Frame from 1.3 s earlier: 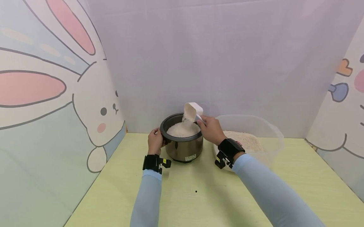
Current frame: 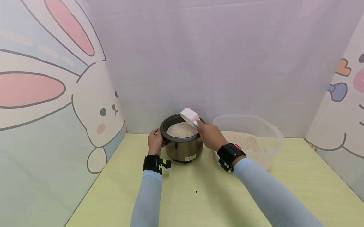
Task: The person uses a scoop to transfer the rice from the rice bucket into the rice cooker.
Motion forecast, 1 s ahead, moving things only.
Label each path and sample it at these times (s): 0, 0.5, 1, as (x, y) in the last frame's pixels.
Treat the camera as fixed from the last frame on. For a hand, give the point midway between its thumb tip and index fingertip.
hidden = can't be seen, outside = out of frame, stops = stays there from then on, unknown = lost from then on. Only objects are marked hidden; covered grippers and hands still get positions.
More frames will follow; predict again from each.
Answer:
white plastic rice scoop: (190, 117) (189, 113) (189, 109)

